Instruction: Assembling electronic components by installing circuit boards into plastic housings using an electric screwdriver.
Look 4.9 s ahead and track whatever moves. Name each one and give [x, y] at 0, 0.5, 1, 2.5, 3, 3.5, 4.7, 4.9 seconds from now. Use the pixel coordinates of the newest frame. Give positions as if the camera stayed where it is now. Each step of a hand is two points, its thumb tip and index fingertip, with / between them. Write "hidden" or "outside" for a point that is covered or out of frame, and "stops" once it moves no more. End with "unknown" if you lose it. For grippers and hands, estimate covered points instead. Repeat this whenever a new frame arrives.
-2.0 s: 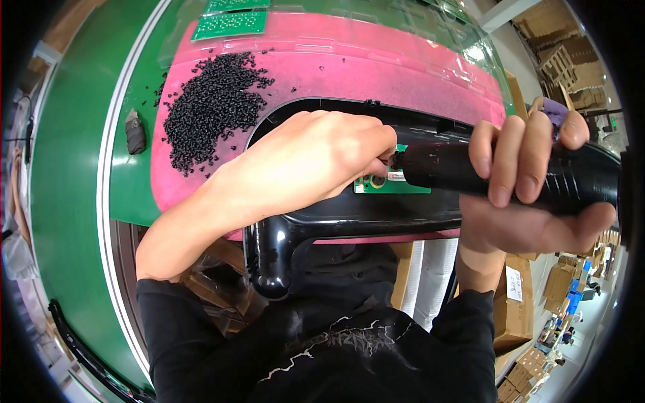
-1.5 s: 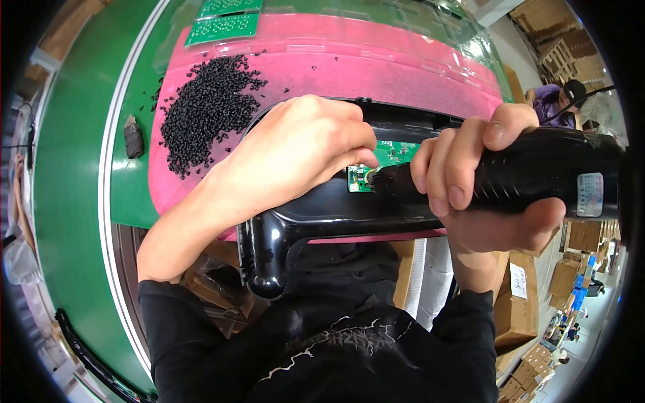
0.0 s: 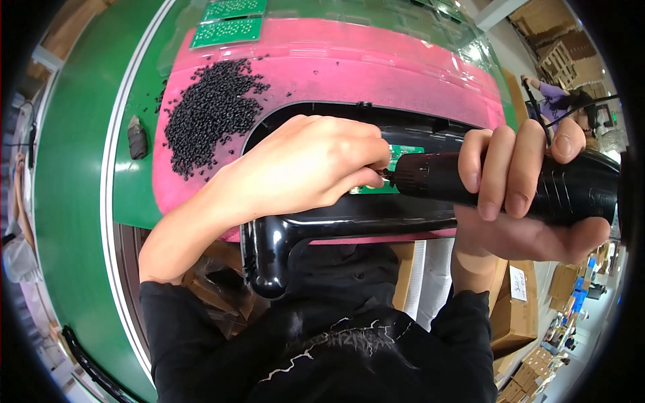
black electric screwdriver: [504, 181] [524, 186] [522, 168] [462, 89] stops
black plastic housing with circuit board: [373, 201] [373, 201] [373, 201] [396, 174] [396, 173] [431, 209] [42, 285] [42, 285]
left hand: [365, 180]/[365, 162] [359, 191]/[376, 140] [344, 188]/[365, 145] [340, 117]/[342, 94] [323, 119]/[326, 100] [245, 187]/[264, 166] [59, 214]/[54, 204] [66, 191]/[55, 171]
right hand: [597, 266]/[567, 150] [577, 252]/[539, 153] [566, 188]/[499, 122] unknown

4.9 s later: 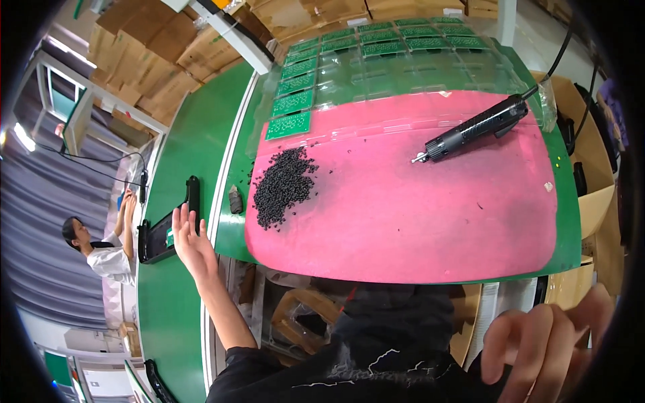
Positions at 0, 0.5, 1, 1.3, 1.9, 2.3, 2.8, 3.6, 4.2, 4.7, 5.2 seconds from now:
left hand: [183, 223]/[175, 210] [218, 207]/[211, 187] [245, 206]/[246, 189] [271, 200]/[272, 186] [291, 214]/[291, 201] [244, 213]/[277, 166] unknown

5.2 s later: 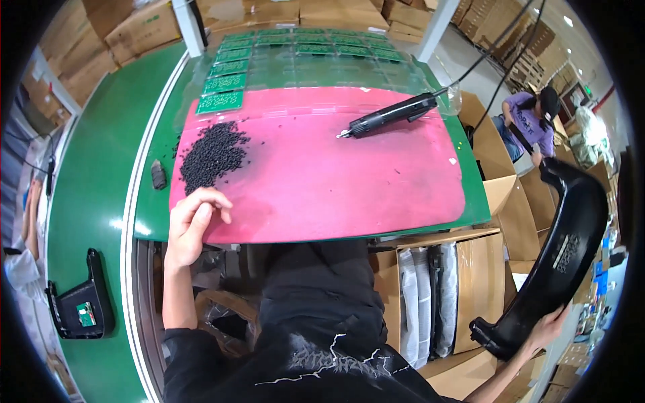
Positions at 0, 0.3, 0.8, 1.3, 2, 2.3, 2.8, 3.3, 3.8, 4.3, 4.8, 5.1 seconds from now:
black electric screwdriver: [392, 115] [392, 115] [392, 115] [392, 115] [392, 115] [392, 115] [392, 115] [392, 115] [392, 115] [361, 85] [361, 110] [357, 132]
black plastic housing: [559, 257] [398, 213] [339, 196] [340, 202] stops
green circuit board: [368, 58] [368, 58] [344, 46] [313, 43] [336, 172] [336, 193] [335, 183] [332, 183] stops
left hand: [211, 205]/[227, 204] [301, 174]/[294, 127] [304, 158]/[297, 152] [299, 137]/[296, 108] [305, 198]/[322, 151] [304, 225]/[320, 182] [300, 214]/[314, 171] [303, 211]/[316, 169] [268, 132]/[265, 124] [263, 126]/[261, 122] [303, 165]/[300, 156] [306, 174]/[305, 164]
right hand: [561, 307]/[569, 300] [473, 201]/[467, 186] [336, 76]/[330, 59] [332, 51]/[322, 36] [384, 180]/[378, 169] [370, 234]/[371, 188] [366, 213]/[365, 173] [368, 212]/[366, 171] [465, 123]/[465, 117] [371, 72]/[386, 63] [466, 77]/[423, 61] [470, 99]/[425, 76]

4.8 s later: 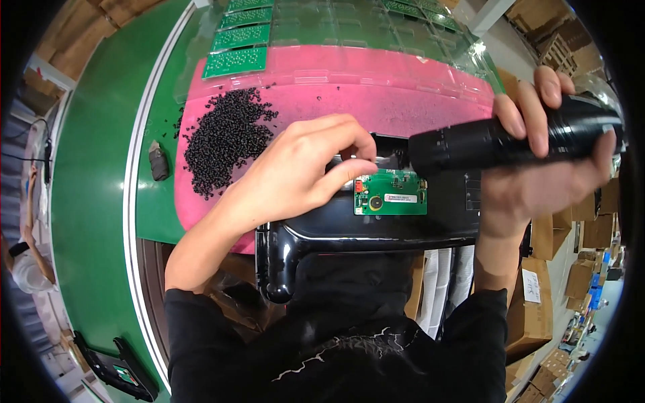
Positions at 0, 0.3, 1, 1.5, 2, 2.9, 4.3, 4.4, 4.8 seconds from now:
black electric screwdriver: [504, 139] [496, 175] [507, 193] [518, 167] [512, 148] [486, 211] [470, 145] [478, 170] [483, 209]
left hand: [361, 165]/[358, 151] [369, 182]/[369, 169] [373, 190]/[370, 172] [363, 201]/[361, 187] [356, 201]/[365, 188] [367, 197]/[370, 182] [358, 173]/[357, 165] [355, 180]/[355, 172] [369, 198]/[371, 185]
right hand: [611, 147]/[569, 88] [615, 189]/[576, 119] [598, 230]/[564, 144] [577, 167]/[522, 118] [553, 159]/[491, 115] [568, 289]/[568, 215] [507, 145]/[433, 101] [573, 194]/[496, 122] [572, 282]/[543, 181]

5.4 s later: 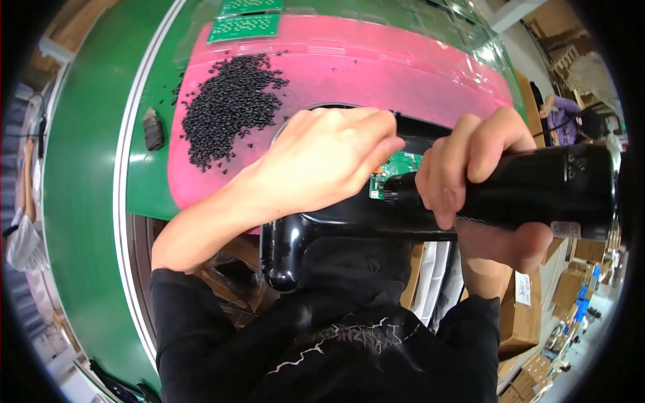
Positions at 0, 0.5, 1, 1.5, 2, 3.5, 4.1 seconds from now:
black electric screwdriver: [504, 189] [508, 211] [518, 228] [543, 202] [539, 184] [478, 98] [478, 98]
black plastic housing: [383, 205] [383, 205] [383, 205] [383, 205] [383, 205] [67, 145] [63, 252]
left hand: [384, 146]/[377, 140] [375, 183]/[379, 169] [385, 209]/[404, 175] [358, 204]/[393, 154] [375, 180]/[399, 143] [58, 228]/[62, 198] [157, 214]/[132, 202]
right hand: [561, 262]/[479, 154] [567, 310]/[537, 195] [578, 343]/[594, 230] [593, 228]/[548, 167] [590, 205]/[538, 146] [426, 261]/[438, 261] [438, 269]/[441, 270]

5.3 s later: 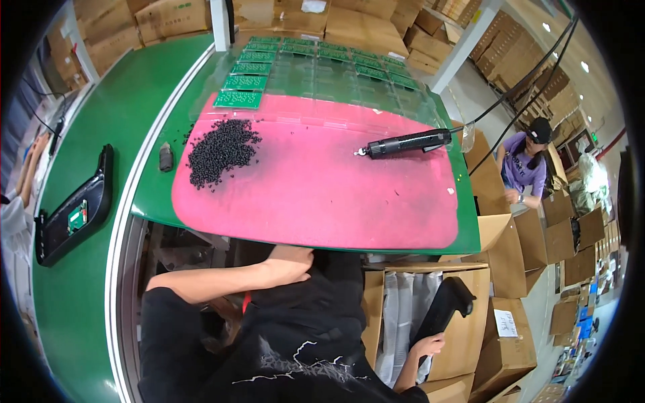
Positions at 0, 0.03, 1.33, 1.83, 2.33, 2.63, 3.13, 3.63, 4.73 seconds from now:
black plastic housing: [438, 317] [442, 317] [333, 183] stops
green circuit board: [403, 82] [403, 82] [403, 82] [402, 82] [342, 82] [342, 110] [338, 192] [338, 175] [316, 167]
left hand: [305, 275]/[307, 260] [300, 274]/[301, 259] [298, 258]/[300, 249] [261, 279]/[262, 267] [225, 181]/[219, 165] [297, 132]/[323, 85] [299, 208]/[319, 173] [302, 196]/[316, 161] [276, 125]/[278, 114]
right hand: [442, 333]/[439, 338] [446, 334]/[443, 338] [369, 242]/[367, 229] [385, 96]/[381, 85] [362, 82]/[353, 67] [375, 106]/[367, 83] [367, 231]/[372, 186] [369, 201]/[369, 167] [436, 151]/[448, 128]

